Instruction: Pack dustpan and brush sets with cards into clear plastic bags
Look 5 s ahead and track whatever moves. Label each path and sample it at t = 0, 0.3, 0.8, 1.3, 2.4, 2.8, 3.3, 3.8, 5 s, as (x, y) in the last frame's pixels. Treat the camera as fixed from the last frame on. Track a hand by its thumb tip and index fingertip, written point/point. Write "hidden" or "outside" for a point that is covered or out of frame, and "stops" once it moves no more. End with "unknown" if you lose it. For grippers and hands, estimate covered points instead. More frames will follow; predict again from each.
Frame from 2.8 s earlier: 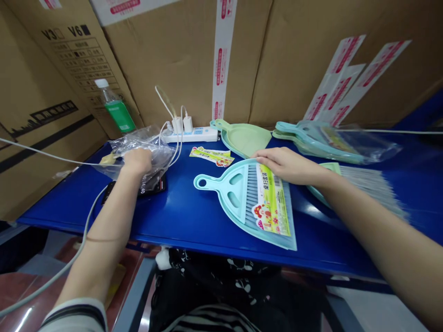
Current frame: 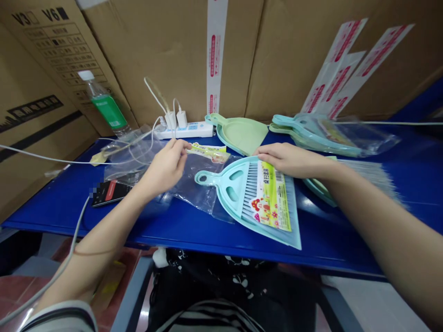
light blue dustpan and brush set with card: (258, 196) (256, 192) (244, 194) (235, 191) (221, 186) (213, 184) (208, 185) (213, 187) (216, 188)
clear plastic bag: (201, 186) (200, 184) (210, 190) (213, 190) (210, 188) (211, 189) (213, 193) (217, 195) (217, 200)
left hand: (183, 155)/(192, 152) (170, 166)/(177, 167) (185, 170)/(188, 175) (185, 167)/(186, 177) (170, 168)/(173, 177) (166, 164)/(168, 170) (168, 159)/(166, 162) (174, 158)/(172, 157) (205, 168)/(209, 161)
right hand: (253, 156)/(256, 168) (255, 155)/(260, 166) (252, 157)/(253, 163) (246, 156)/(244, 163) (249, 171)/(233, 150) (250, 180)/(232, 154) (257, 185)/(230, 162) (251, 183)/(241, 169) (252, 215)/(275, 209)

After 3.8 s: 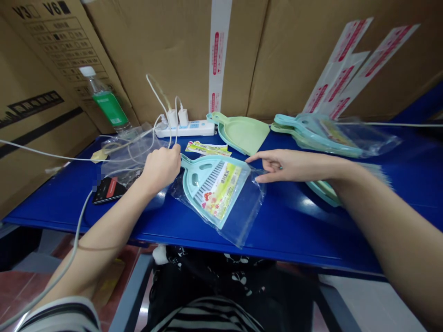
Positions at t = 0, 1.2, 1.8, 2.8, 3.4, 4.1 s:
light blue dustpan and brush set with card: (213, 185) (217, 187) (226, 186) (231, 184) stops
clear plastic bag: (218, 194) (218, 198) (227, 197) (232, 197) stops
left hand: (175, 156)/(173, 155) (207, 167)/(210, 159) (220, 219)/(225, 219) (219, 209)/(227, 215) (222, 203)/(228, 203) (224, 200)/(226, 199)
right hand: (252, 182)/(242, 168) (253, 214)/(275, 208) (246, 175)/(253, 174) (257, 178)/(258, 175) (250, 176)/(261, 177) (244, 183)/(259, 187)

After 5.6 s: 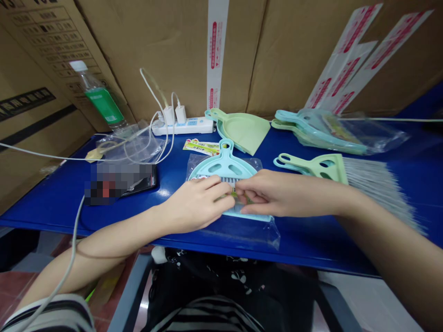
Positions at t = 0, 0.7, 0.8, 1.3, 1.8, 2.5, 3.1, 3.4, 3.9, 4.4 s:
left hand: (228, 202)/(222, 204) (205, 209)/(209, 215) (206, 210)/(206, 220) (207, 212)/(203, 223) (208, 212)/(206, 219) (205, 210)/(206, 217) (191, 262)/(211, 233) (199, 257)/(210, 236) (196, 256)/(216, 239) (191, 251)/(213, 245)
right hand: (240, 210)/(253, 210) (254, 212)/(246, 220) (255, 213)/(247, 222) (244, 214)/(248, 225) (241, 216)/(242, 210) (240, 216)/(241, 211) (244, 215)/(242, 212) (243, 216)/(241, 212) (246, 217)/(240, 205) (246, 217)/(219, 191)

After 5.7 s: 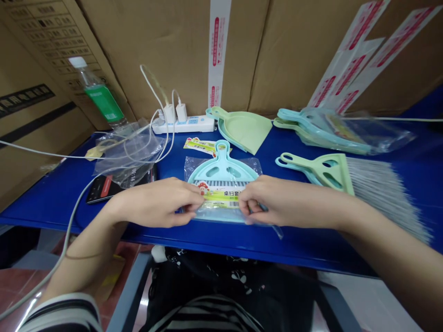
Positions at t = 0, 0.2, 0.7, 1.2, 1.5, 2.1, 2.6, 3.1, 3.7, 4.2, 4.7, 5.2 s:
left hand: (195, 213)/(186, 221) (198, 205)/(187, 214) (198, 202)/(193, 207) (203, 219)/(192, 219) (203, 219)/(192, 221) (210, 209)/(195, 213) (205, 207)/(192, 212) (203, 205)/(195, 207) (200, 205)/(205, 202) (199, 203)/(207, 199) (193, 196)/(201, 195) (195, 194)/(225, 201)
right hand: (251, 217)/(252, 224) (244, 211)/(257, 225) (256, 211)/(262, 221) (253, 213)/(258, 220) (248, 223)/(254, 226) (245, 213)/(259, 218) (246, 209)/(253, 208) (245, 206)/(249, 204) (250, 202)/(243, 201) (252, 199)/(242, 202) (255, 200)/(246, 203) (261, 198)/(249, 201)

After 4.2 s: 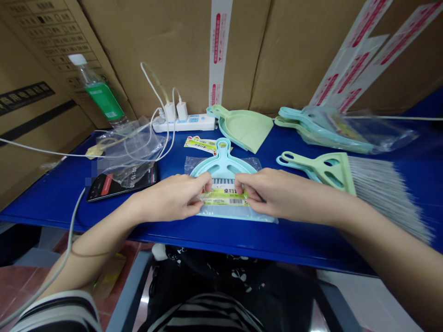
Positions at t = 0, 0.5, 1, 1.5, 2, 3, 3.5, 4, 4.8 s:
left hand: (200, 202)/(207, 198) (194, 195)/(201, 194) (195, 193)/(226, 200) (195, 196)/(228, 202) (195, 197)/(228, 202) (192, 196)/(221, 202) (181, 185)/(197, 199) (208, 194)/(192, 199) (196, 196)/(200, 201)
right hand: (252, 197)/(242, 201) (255, 198)/(247, 202) (261, 197)/(249, 200) (261, 194)/(258, 200) (259, 199)/(255, 204) (259, 203)/(252, 211) (268, 200)/(269, 207) (246, 193)/(266, 199) (260, 193)/(283, 198)

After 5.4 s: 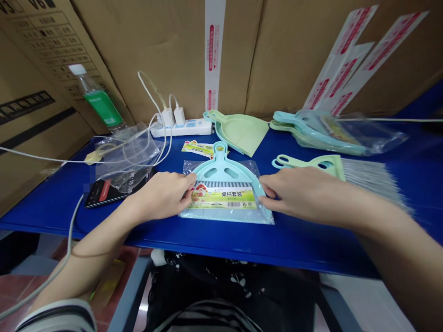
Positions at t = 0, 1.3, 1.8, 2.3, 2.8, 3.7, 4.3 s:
left hand: (188, 191)/(185, 193) (204, 201)/(199, 204) (194, 195)/(193, 201) (185, 192)/(184, 198) (179, 195)/(182, 198) (182, 193)/(183, 199) (182, 192)/(183, 198)
right hand: (260, 195)/(275, 202) (226, 202)/(229, 204) (248, 199)/(253, 197) (263, 197)/(265, 201) (263, 198)/(255, 192) (257, 191)/(244, 183) (257, 190)/(244, 183)

